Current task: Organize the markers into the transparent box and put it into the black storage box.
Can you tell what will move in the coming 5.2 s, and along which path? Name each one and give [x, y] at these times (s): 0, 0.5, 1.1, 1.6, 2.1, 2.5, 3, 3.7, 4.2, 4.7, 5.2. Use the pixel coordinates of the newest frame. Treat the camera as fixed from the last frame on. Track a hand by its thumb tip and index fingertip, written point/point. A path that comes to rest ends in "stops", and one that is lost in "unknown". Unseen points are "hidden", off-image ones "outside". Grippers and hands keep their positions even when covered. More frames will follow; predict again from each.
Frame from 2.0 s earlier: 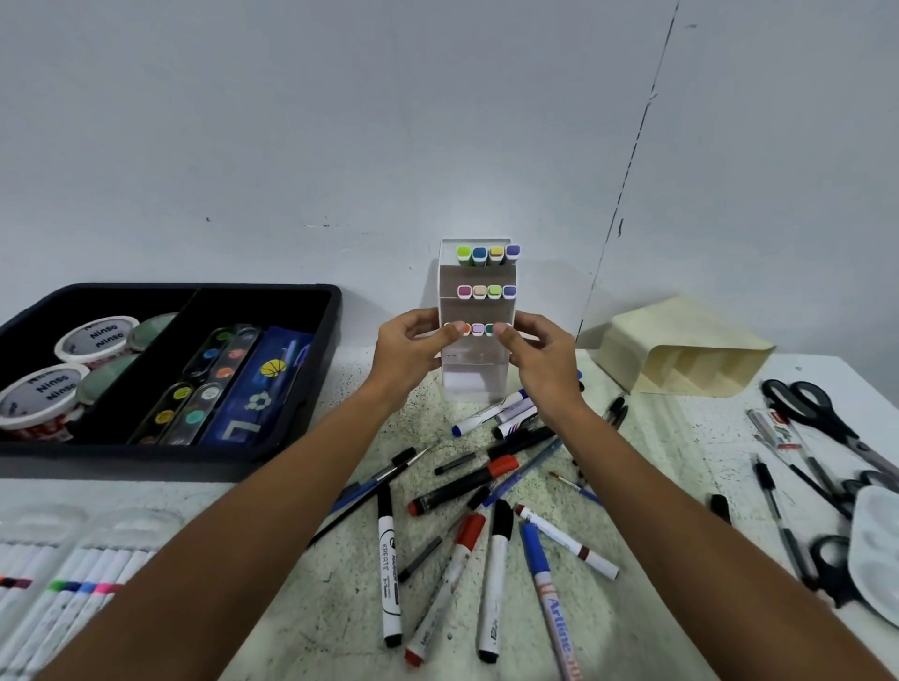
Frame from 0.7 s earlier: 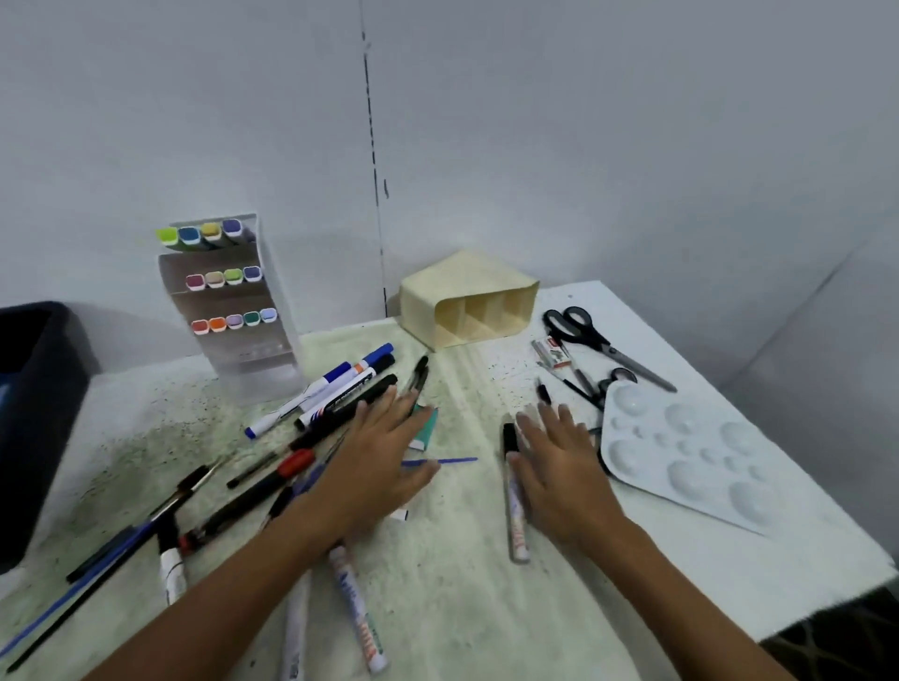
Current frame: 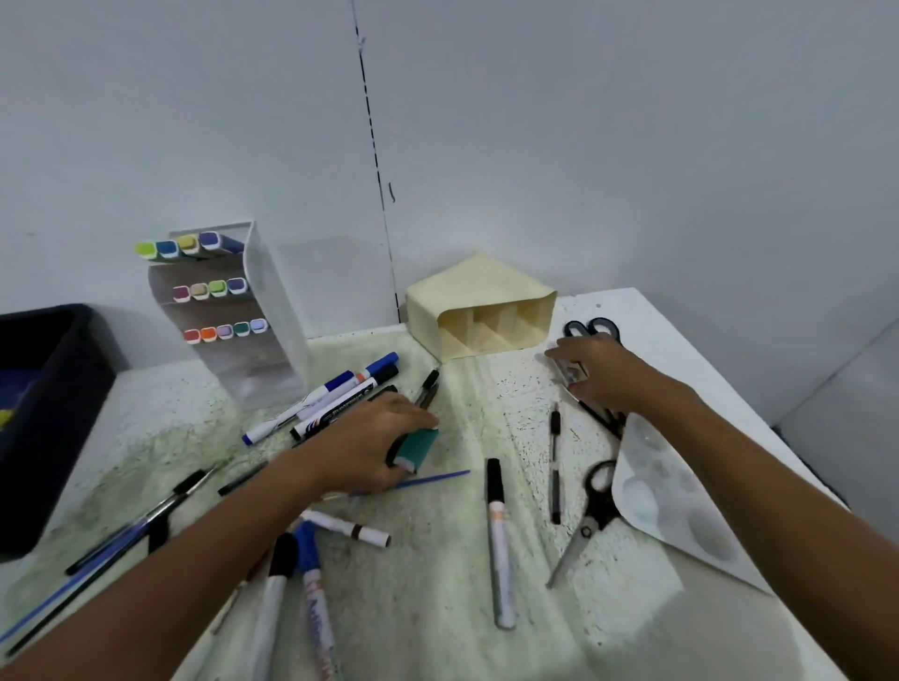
green eraser: [414, 448] [407, 436] [246, 419] [249, 381] [239, 354] stops
red and white eraser: [567, 369] [545, 362] [299, 411] [267, 374] [257, 361] [250, 358] [272, 355] stops
left hand: [414, 465]/[440, 413] [412, 445]/[426, 403] [247, 447]/[243, 420] [234, 412]/[230, 391] [223, 386]/[224, 372] [204, 381]/[210, 367] [220, 381]/[206, 333] [220, 556]/[213, 494] [216, 569]/[220, 487] [318, 607]/[329, 532] [319, 608]/[331, 528]
right hand: [573, 381]/[547, 355] [543, 381]/[533, 352] [291, 432]/[288, 393] [278, 403]/[272, 385] [253, 368]/[250, 355] [255, 371]/[237, 343] [287, 371]/[294, 325] [244, 544]/[277, 473] [330, 480]/[319, 444] [397, 502]/[389, 488] [382, 517]/[380, 519]

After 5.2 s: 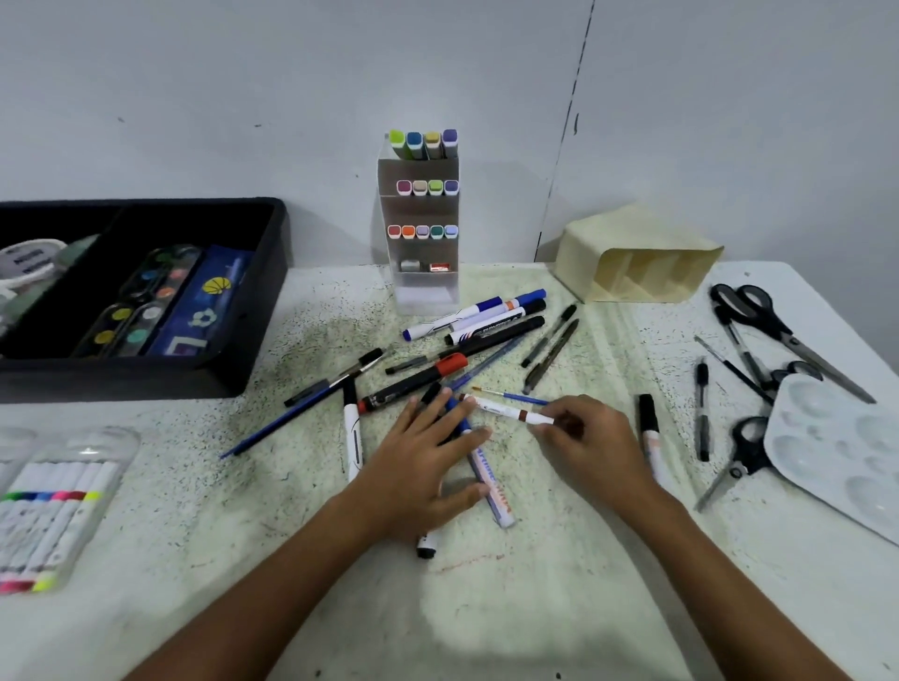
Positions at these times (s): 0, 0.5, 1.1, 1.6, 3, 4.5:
small white marker with brown band: [510, 411] [530, 408] [160, 506] outside outside outside
transparent marker case: [49, 508] [49, 508] [49, 508] [49, 508] [132, 548] [117, 535]
left hand: [486, 483]/[487, 425] [463, 444]/[454, 397] [72, 548]/[61, 501] outside outside outside
right hand: [536, 423]/[536, 424] [545, 358]/[552, 347] [250, 411]/[249, 408] [13, 459]/[12, 455] outside [9, 552]/[71, 484]

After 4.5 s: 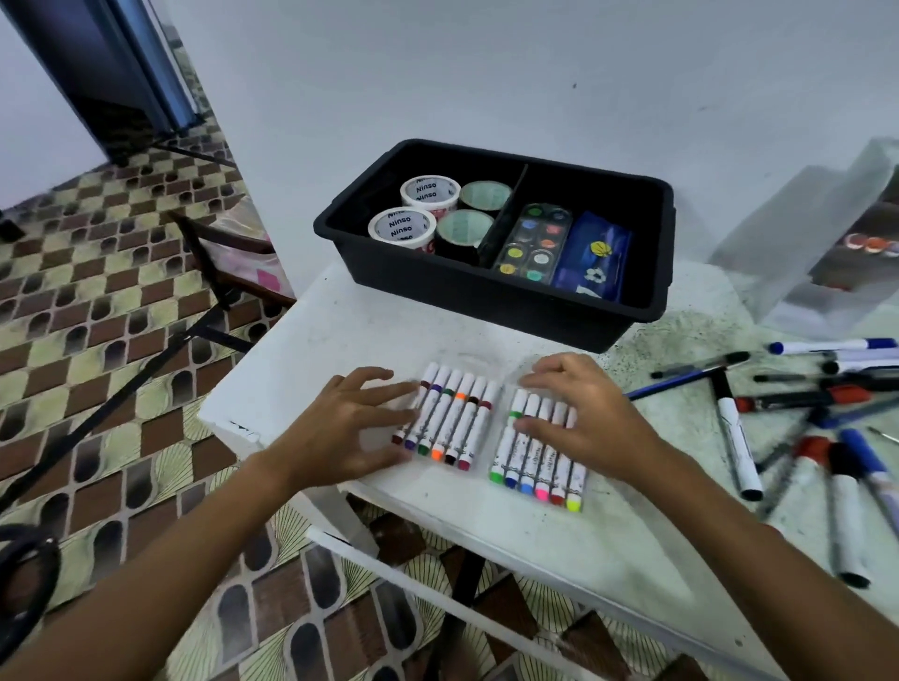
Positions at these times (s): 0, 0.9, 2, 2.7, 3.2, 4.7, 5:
transparent marker case: [492, 433] [489, 419] [473, 415] [459, 404] [457, 402] [511, 377] [525, 285]
left hand: [409, 446]/[419, 412] [471, 370]/[445, 301] [464, 469]/[478, 412] [431, 442]/[451, 393] [433, 441]/[447, 395] [487, 443]/[484, 312] [498, 361]/[495, 221]
right hand: [508, 418]/[514, 381] [507, 519]/[573, 377] [551, 459]/[526, 413] [493, 452]/[507, 416] [490, 446]/[476, 369] [524, 481]/[549, 329] [534, 388]/[568, 230]

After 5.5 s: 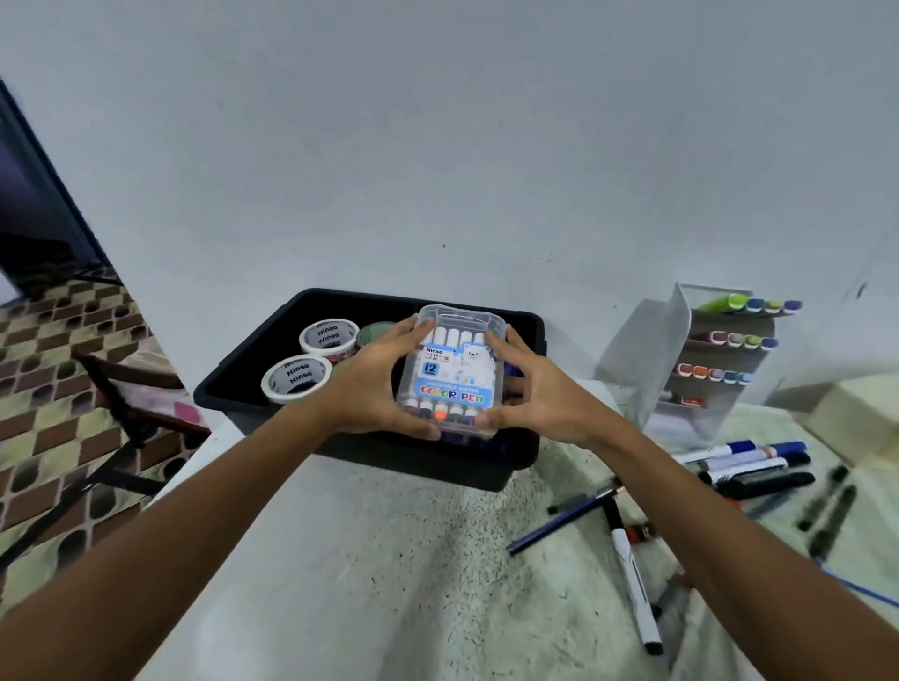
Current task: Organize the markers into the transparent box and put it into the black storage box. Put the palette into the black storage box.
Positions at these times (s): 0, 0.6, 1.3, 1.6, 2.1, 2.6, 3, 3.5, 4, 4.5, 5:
transparent marker case: [454, 371] [458, 384] [441, 407] [440, 406] [431, 403] [418, 400] stops
left hand: [439, 433]/[428, 319] [431, 416]/[435, 341] [410, 411]/[418, 375] [412, 423]/[416, 383] [418, 440]/[421, 401] [652, 488]/[653, 446] outside outside outside outside [897, 524]/outside
right hand: [473, 427]/[482, 333] [473, 407]/[474, 358] [439, 406]/[451, 373] [436, 410]/[445, 376] [433, 446]/[444, 397] [718, 493]/[720, 449] outside outside outside outside outside

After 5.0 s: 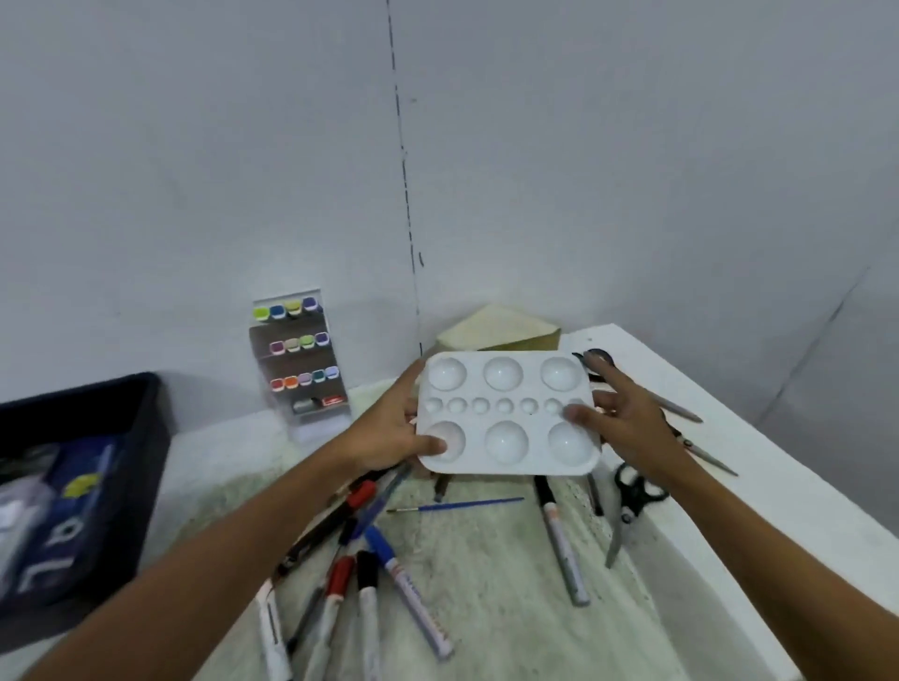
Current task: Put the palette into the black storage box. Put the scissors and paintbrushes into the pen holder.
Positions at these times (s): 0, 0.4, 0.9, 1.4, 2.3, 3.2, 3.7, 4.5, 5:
white tiered marker organizer: [301, 365] [301, 365] [301, 365] [301, 365] [301, 365] [301, 365] [299, 374] [236, 387] [236, 387]
white paint palette: [507, 411] [300, 487] [47, 498] outside [25, 512] outside stops
Artline marker with blue cap: [395, 424] [395, 424] [395, 424] [395, 424] [395, 424] [395, 424] [395, 424] [395, 424] [395, 446]
all-black marker: [396, 453] [396, 453] [396, 453] [396, 453] [396, 453] [396, 453] [396, 453] [396, 453] [388, 476]
black marker with red cap: [330, 522] [330, 522] [330, 522] [330, 522] [330, 522] [330, 522] [330, 522] [330, 522] [346, 537]
slim black pen: [442, 433] [442, 433] [442, 433] [442, 433] [442, 433] [442, 433] [442, 433] [442, 433] [459, 421]
slim dark pen: [452, 447] [452, 447] [452, 447] [452, 447] [452, 447] [452, 447] [452, 447] [452, 447] [457, 484]
left hand: [446, 452]/[438, 362] [191, 530]/[220, 426] outside outside outside [193, 524]/[189, 438] [327, 419]/[274, 386] [267, 470]/[229, 447] [398, 499]/[377, 450]
right hand: [560, 412]/[578, 352] [354, 501]/[363, 428] [29, 552]/[38, 462] outside/[37, 430] [12, 543]/[49, 500] [206, 510]/[224, 467] [339, 435]/[339, 370] [315, 442]/[300, 406] [389, 459]/[399, 440]

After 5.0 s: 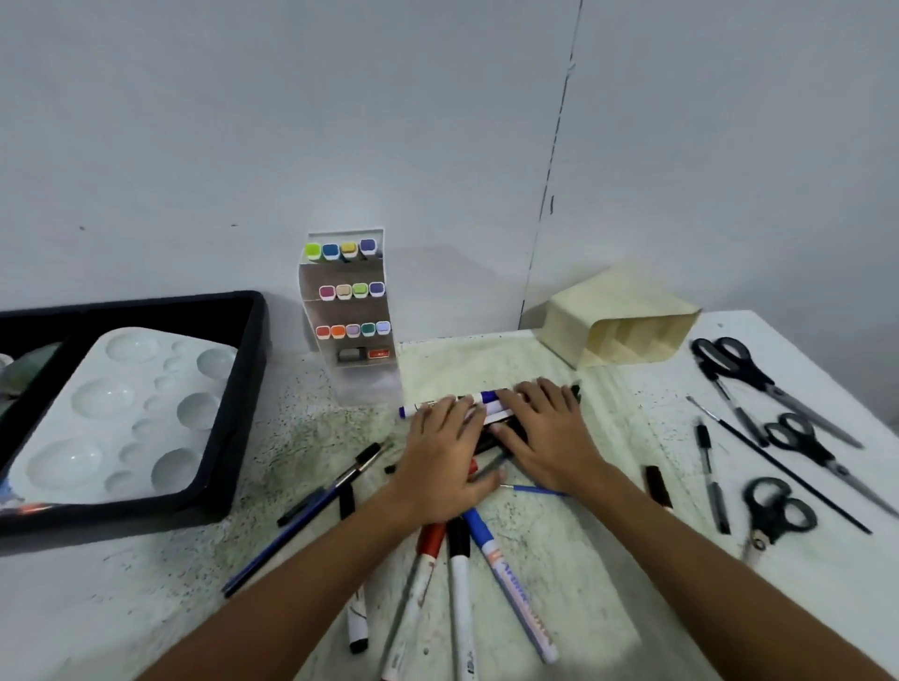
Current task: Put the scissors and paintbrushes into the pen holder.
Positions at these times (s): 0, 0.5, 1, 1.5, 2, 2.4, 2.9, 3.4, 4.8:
cream pen holder: [618, 317] [618, 317] [618, 317] [618, 317] [625, 325] [567, 306] [477, 350] [475, 336] [494, 335]
white marker with dark blue cap: [449, 403] [473, 425] [493, 451] stops
Artline marker with blue cap: [494, 407] [497, 441] [504, 459] [522, 449] stops
black and white labeled marker: [494, 418] [494, 454] [508, 470] [530, 463] stops
all-black marker: [489, 438] [500, 467] [506, 487] [519, 487] [519, 487] [519, 487] [519, 487] [519, 487] hidden
black marker with red cap: [433, 493] [444, 505] [453, 514] [407, 524] [407, 524] [407, 524] [407, 524] [407, 524] hidden
blue ballpoint pen: [486, 478] [494, 502] [510, 503] [526, 505] [526, 505] [526, 505] [526, 505] [526, 505] hidden
slim black pen: [573, 396] [582, 419] [593, 444] [585, 488] stops
slim dark pen: [563, 468] [569, 513] [596, 499] stops
thin blue paintbrush: [537, 489] [573, 565] [593, 554] [593, 554] [593, 554] [593, 554] [593, 554] [593, 554] hidden
left hand: [503, 467]/[481, 409] [509, 468]/[487, 405] [513, 523]/[494, 467] [604, 383]/[579, 339] [663, 320]/[641, 286] [551, 292]/[532, 266] [504, 409]/[444, 308] [472, 401]/[428, 339] [754, 427]/[732, 383]
right hand: [497, 423]/[504, 403] [517, 438]/[512, 394] [528, 484]/[514, 462] [658, 351]/[668, 320] [665, 346]/[715, 300] [580, 359]/[628, 286] [502, 407]/[522, 299] [510, 389]/[534, 310] [774, 387]/[772, 391]

